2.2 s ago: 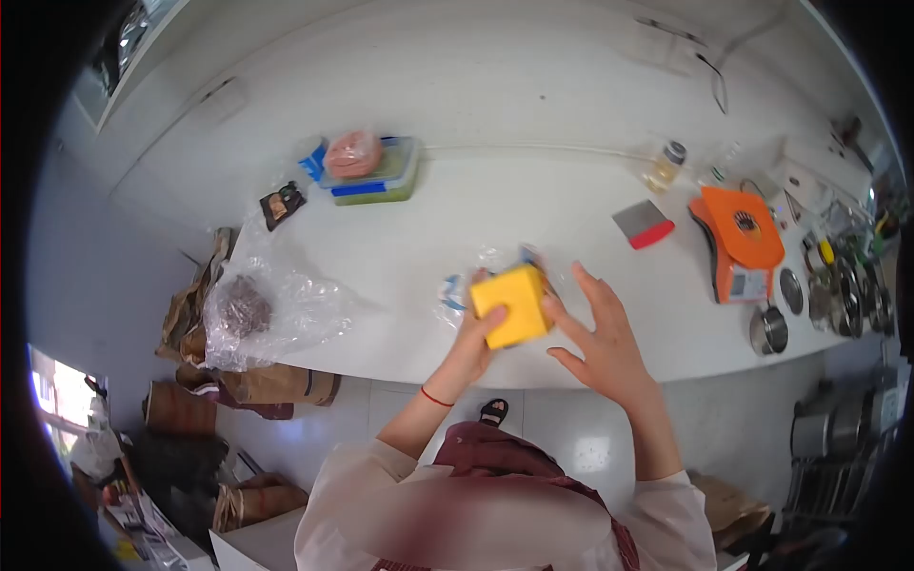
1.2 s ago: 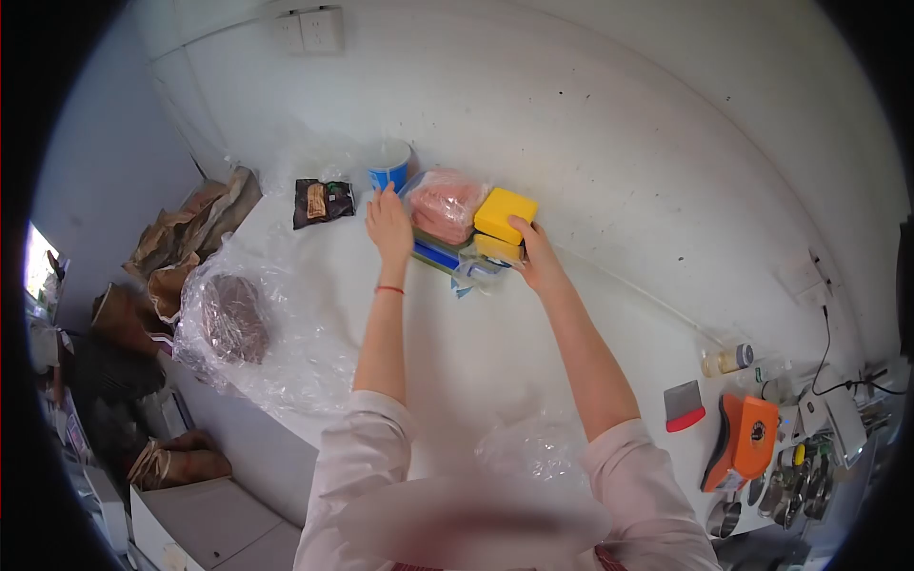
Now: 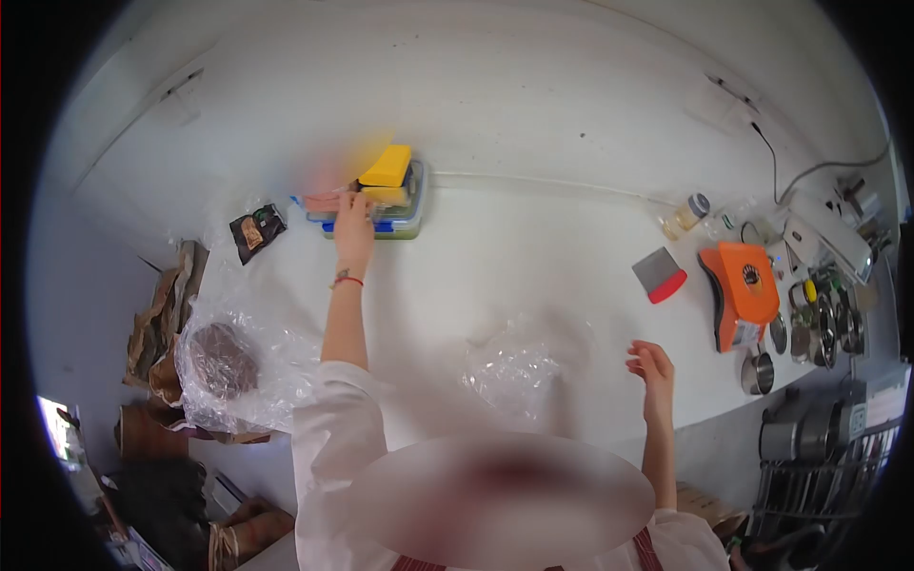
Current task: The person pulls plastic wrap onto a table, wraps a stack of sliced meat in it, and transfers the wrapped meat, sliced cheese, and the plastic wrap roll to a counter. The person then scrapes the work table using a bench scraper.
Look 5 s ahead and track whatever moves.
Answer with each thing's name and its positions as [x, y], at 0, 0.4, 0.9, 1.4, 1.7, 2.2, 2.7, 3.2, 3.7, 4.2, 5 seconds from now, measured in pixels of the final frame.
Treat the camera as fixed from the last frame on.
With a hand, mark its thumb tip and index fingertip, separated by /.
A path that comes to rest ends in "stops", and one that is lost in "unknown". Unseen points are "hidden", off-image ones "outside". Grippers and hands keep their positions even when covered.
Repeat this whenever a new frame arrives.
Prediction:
metal bench scraper with wooden handle: hidden hidden outside outside outside outside [720, 570] [714, 541] outside stops
left hand: [365, 214]/[368, 202] [378, 247]/[361, 213] outside outside outside outside outside [717, 561]/[725, 545] outside outside outside
right hand: [644, 350]/[635, 344] [654, 465]/[649, 460] outside outside outside outside outside outside outside unknown

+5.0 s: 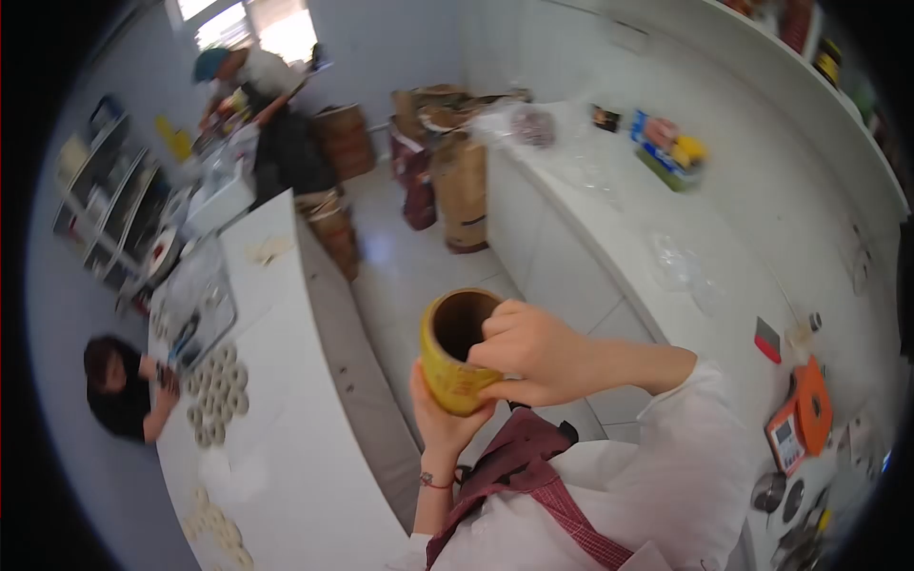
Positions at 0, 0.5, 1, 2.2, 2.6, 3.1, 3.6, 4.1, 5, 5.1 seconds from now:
yellow plastic wrap roll: [460, 354] [694, 83] [718, 133] hidden hidden hidden hidden hidden hidden hidden
left hand: [497, 399]/[427, 358] [495, 261]/[474, 236] [451, 271]/[440, 252] [496, 498]/[476, 499] outside outside outside unknown
right hand: [489, 394]/[489, 371] [715, 138]/[728, 127] [741, 113]/[746, 113] [461, 285]/[463, 284] [419, 560]/[413, 565] outside unknown

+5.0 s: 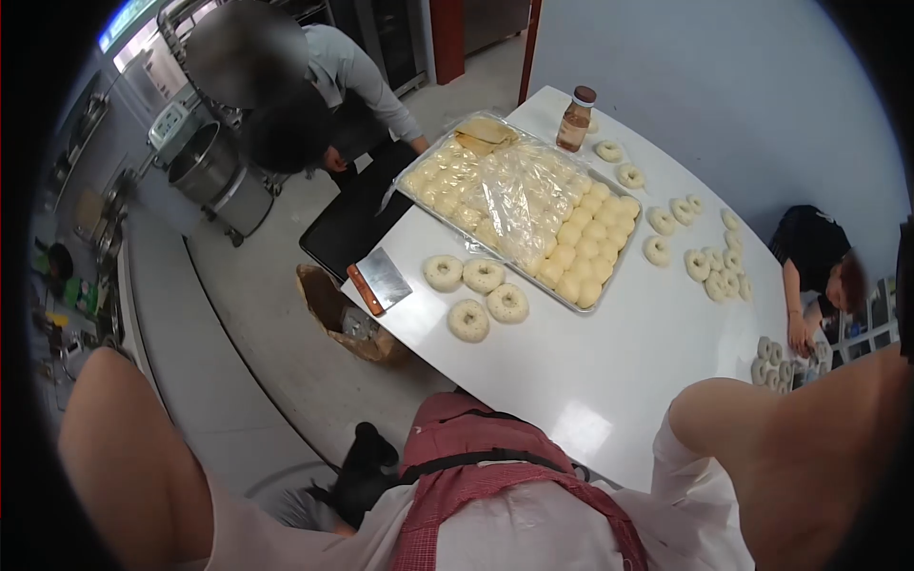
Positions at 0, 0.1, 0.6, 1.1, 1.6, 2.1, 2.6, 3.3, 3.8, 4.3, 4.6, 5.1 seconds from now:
metal bench scraper with wooden handle: [378, 281] [378, 281] [378, 281] [376, 280] [366, 281] [539, 347] [680, 409] [683, 458] [699, 470] [693, 532] [699, 543] [719, 545]

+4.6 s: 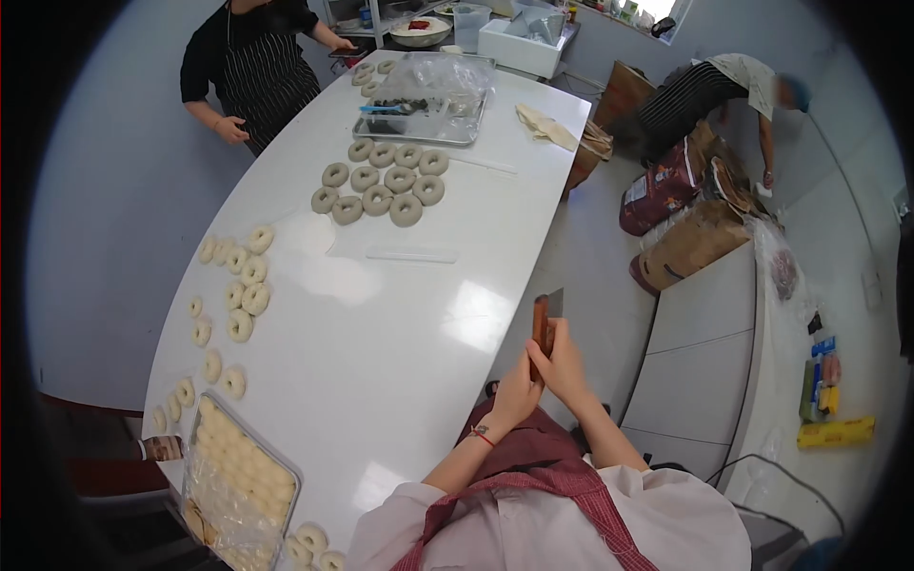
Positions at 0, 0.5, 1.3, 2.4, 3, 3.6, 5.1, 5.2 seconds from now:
metal bench scraper with wooden handle: [547, 323] [558, 264] [553, 191] [503, 178] [461, 165] [459, 179] [506, 210] [462, 205]
left hand: [542, 372]/[530, 345] [567, 284]/[554, 269] [490, 295]/[485, 289] [514, 367]/[509, 364] [520, 387]/[514, 382] [519, 397]/[515, 391] [522, 363]/[517, 357] [521, 367]/[516, 361]
right hand: [533, 343]/[544, 327] [624, 262]/[632, 248] [560, 181]/[565, 176] [511, 165]/[504, 160] [472, 151]/[466, 148] [470, 158]/[465, 156] [525, 185]/[520, 186] [487, 184]/[481, 184]

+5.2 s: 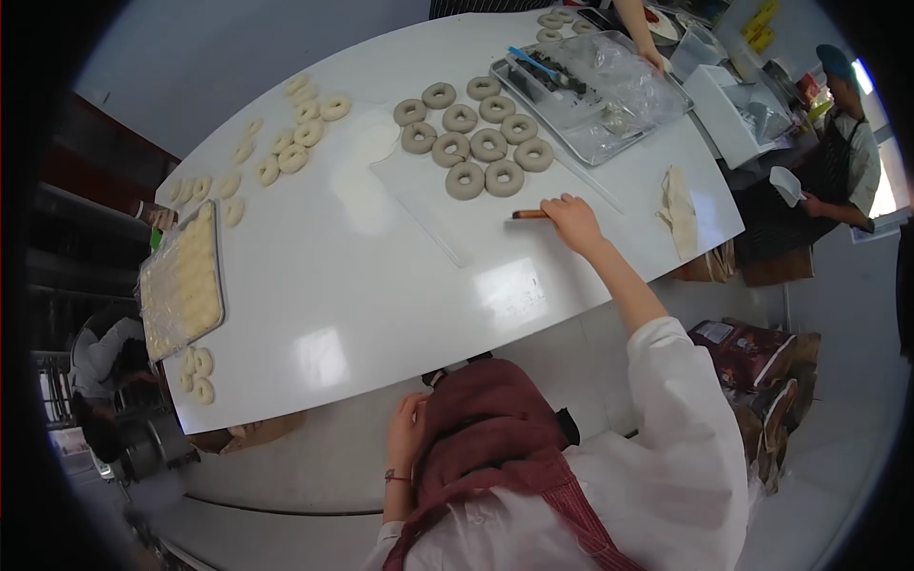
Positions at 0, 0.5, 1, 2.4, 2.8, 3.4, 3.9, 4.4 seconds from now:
metal bench scraper with wooden handle: [530, 217] [632, 337] [618, 296] [298, 322] [240, 315] [341, 218] [330, 206] [325, 217]
left hand: [421, 407]/[424, 399] [419, 420]/[422, 411] [405, 428]/[407, 420] [334, 513]/[335, 508] [301, 482]/[302, 475] [290, 472]/[293, 466] stops
right hand: [557, 223]/[550, 219] [650, 326]/[640, 322] [638, 298]/[636, 291] [312, 333]/[314, 329] [256, 322]/[257, 315] [348, 219]/[355, 211] [341, 216]/[345, 208] [340, 222]/[342, 215]

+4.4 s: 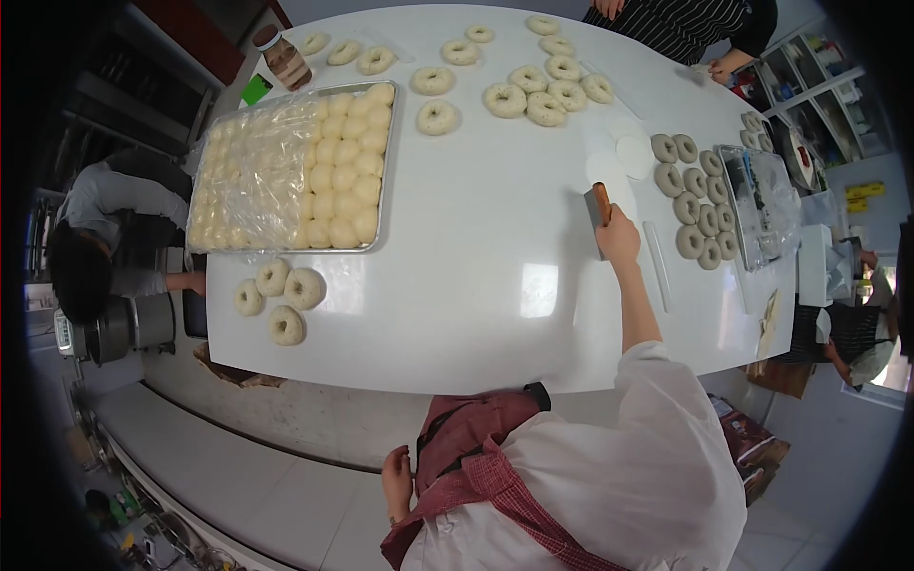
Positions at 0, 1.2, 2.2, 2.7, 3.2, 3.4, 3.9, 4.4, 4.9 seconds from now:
metal bench scraper with wooden handle: [598, 211] [308, 440] [218, 394] [221, 342] stops
left hand: [404, 456]/[405, 448] [403, 478]/[402, 470] [325, 499]/[324, 492] [310, 487]/[309, 479] [237, 361]/[233, 347] [233, 291]/[231, 271] [208, 359]/[208, 361] [270, 411]/[271, 404] [348, 435]/[364, 405]
right hand: [608, 225]/[610, 218] [339, 435]/[332, 428] [232, 390]/[230, 377] [222, 347]/[234, 343] [326, 460]/[331, 455] [375, 445]/[375, 436] [379, 435]/[380, 428] [309, 406]/[318, 403] [384, 352]/[377, 369]

